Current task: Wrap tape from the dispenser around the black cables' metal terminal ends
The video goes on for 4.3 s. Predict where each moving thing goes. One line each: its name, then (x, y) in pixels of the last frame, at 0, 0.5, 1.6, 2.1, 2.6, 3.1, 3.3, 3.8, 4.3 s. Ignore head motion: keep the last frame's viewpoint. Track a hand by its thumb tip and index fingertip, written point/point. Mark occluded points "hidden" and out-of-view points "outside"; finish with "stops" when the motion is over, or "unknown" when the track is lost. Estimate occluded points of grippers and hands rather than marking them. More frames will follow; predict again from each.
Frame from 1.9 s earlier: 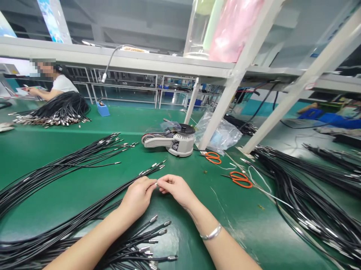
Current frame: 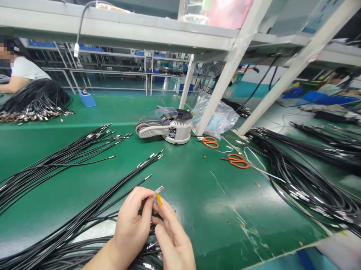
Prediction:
black cable with metal terminal: (156, 193) (155, 192) (155, 190) (156, 192) (156, 196) (156, 197) (157, 198) (159, 213) (168, 224)
piece of yellow tape: (160, 200) (159, 197) (158, 195) (158, 193) (157, 196) (157, 196) (158, 197) (158, 213) (169, 221)
left hand: (151, 197)/(157, 197) (149, 198)/(158, 198) (150, 194)/(156, 189) (150, 197)/(156, 190) (153, 197)/(156, 202) (156, 196)/(154, 206) (157, 198)/(153, 208) (158, 214)/(155, 227) (169, 222)/(162, 233)
right hand: (159, 222)/(158, 202) (159, 218)/(157, 199) (159, 216)/(157, 196) (159, 195)/(158, 197) (160, 198)/(158, 202) (160, 199)/(158, 202) (160, 198)/(158, 202) (160, 210)/(162, 215) (173, 217)/(170, 220)

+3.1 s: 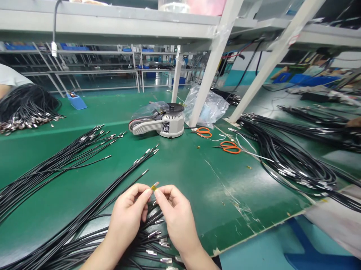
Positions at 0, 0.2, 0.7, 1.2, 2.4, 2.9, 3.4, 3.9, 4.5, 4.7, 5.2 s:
black cable with metal terminal: (153, 189) (153, 189) (155, 202) (164, 210) (161, 216) (172, 221) (175, 232) (175, 228) (182, 230) hidden hidden
black cable with metal terminal: (139, 178) (139, 178) (139, 178) (139, 178) (139, 178) (139, 178) (139, 178) (139, 178) (139, 178) (144, 174) (155, 183)
piece of yellow tape: (154, 188) (154, 188) (154, 202) (165, 209) (171, 213) (174, 219) (177, 230) hidden hidden hidden hidden
left hand: (153, 188)/(152, 198) (153, 189)/(151, 199) (154, 204)/(152, 216) (166, 210)/(160, 220) (148, 219)/(149, 228) (169, 221)/(167, 235) (174, 232)/(168, 249) (180, 230)/(175, 244) (175, 217)/(176, 226) (148, 179)/(149, 177) (152, 184)/(155, 182)
right hand: (156, 190)/(155, 194) (156, 189)/(155, 193) (156, 200)/(159, 204) (169, 204)/(167, 208) (176, 208)/(178, 216) (180, 215)/(182, 223) (181, 223)/(185, 231) (179, 220)/(181, 229) (184, 225)/(188, 237) (195, 209)/(197, 224) (193, 105)/(189, 108)

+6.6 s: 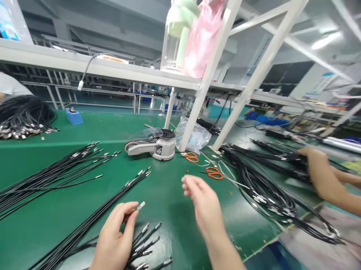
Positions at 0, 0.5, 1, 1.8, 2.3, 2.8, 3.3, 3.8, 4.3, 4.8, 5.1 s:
piece of yellow tape: hidden hidden (185, 143) (142, 214) (142, 213) (142, 213) (142, 212) (139, 212) (140, 212) (140, 211) (136, 201)
right hand: (184, 177)/(181, 178) (181, 131)/(179, 132) (187, 146)/(184, 144) outside/(139, 219) outside/(139, 218) outside/(139, 217) (127, 268)/(140, 215) outside/(141, 218) (127, 269)/(142, 218) (127, 268)/(141, 215) (130, 260)/(142, 216)

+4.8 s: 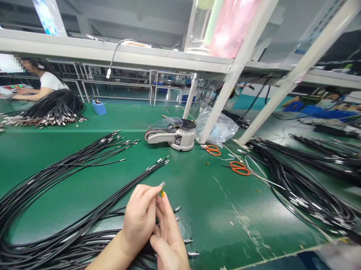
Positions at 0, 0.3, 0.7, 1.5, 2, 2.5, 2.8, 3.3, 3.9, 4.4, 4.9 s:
black cable with metal terminal: (160, 187) (157, 184) (159, 188) (162, 193) (161, 195) (162, 195) (164, 201) (169, 215) (180, 221) (170, 222) (175, 223)
piece of yellow tape: (162, 194) (158, 184) (162, 188) (163, 193) (162, 195) (163, 194) (164, 202) (171, 214) (173, 218) (175, 221) (178, 222)
left hand: (154, 196)/(163, 189) (153, 191)/(159, 183) (156, 193)/(161, 186) (158, 194)/(161, 198) (162, 193)/(159, 202) (163, 195)/(160, 205) (166, 201)/(162, 213) (171, 213)/(164, 222) (178, 218)/(177, 226) (164, 222)/(165, 228) (176, 226)/(178, 229)
right hand: (152, 238)/(163, 196) (154, 232)/(164, 198) (175, 191)/(166, 196) (166, 197)/(164, 202) (166, 197)/(165, 205) (166, 196)/(165, 204) (167, 202)/(168, 209) (175, 212)/(173, 210) (181, 220)/(181, 223) (180, 217)/(180, 222) (183, 219)/(183, 225)

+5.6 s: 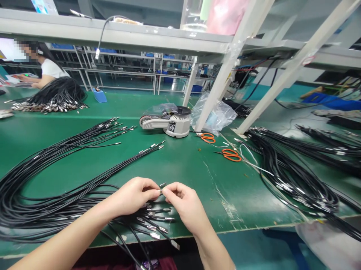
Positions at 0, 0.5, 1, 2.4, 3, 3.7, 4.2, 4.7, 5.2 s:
black cable with metal terminal: (160, 192) (161, 204) hidden hidden hidden hidden hidden hidden hidden
black cable with metal terminal: hidden hidden (139, 155) hidden (170, 166) (172, 170) (172, 169) stops
left hand: (160, 192)/(161, 198) (159, 187)/(159, 194) (137, 158)/(139, 161) unknown
right hand: (163, 188)/(163, 194) (169, 198)/(170, 207) (167, 153)/(167, 159) (200, 98)/(198, 99) (178, 191)/(181, 174) (160, 209)/(176, 178) (160, 205)/(174, 177) stops

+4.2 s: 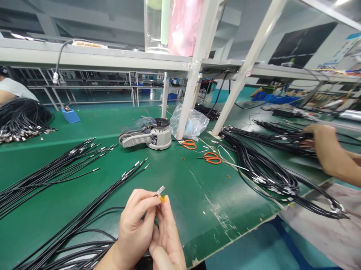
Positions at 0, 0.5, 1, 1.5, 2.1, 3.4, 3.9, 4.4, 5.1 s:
black cable with metal terminal: (157, 194) (156, 193) (156, 192) (157, 189) (157, 192) (158, 197) (159, 209) (166, 210) (168, 221)
piece of yellow tape: (163, 199) (162, 197) (161, 197) (161, 194) (161, 193) (159, 196) (159, 209) (167, 209) (177, 219)
left hand: (154, 203)/(164, 202) (152, 204)/(164, 202) (152, 202)/(161, 197) (152, 200)/(159, 189) (154, 199)/(158, 190) (158, 196)/(156, 207) (160, 210)/(157, 223) (165, 208)/(161, 219) (165, 215)/(169, 210)
right hand: (149, 242)/(162, 200) (148, 245)/(163, 201) (148, 244)/(162, 201) (148, 240)/(163, 200) (172, 199)/(165, 200) (163, 198)/(161, 203) (161, 207)/(164, 211) (172, 204)/(170, 206) (181, 215)/(182, 223)

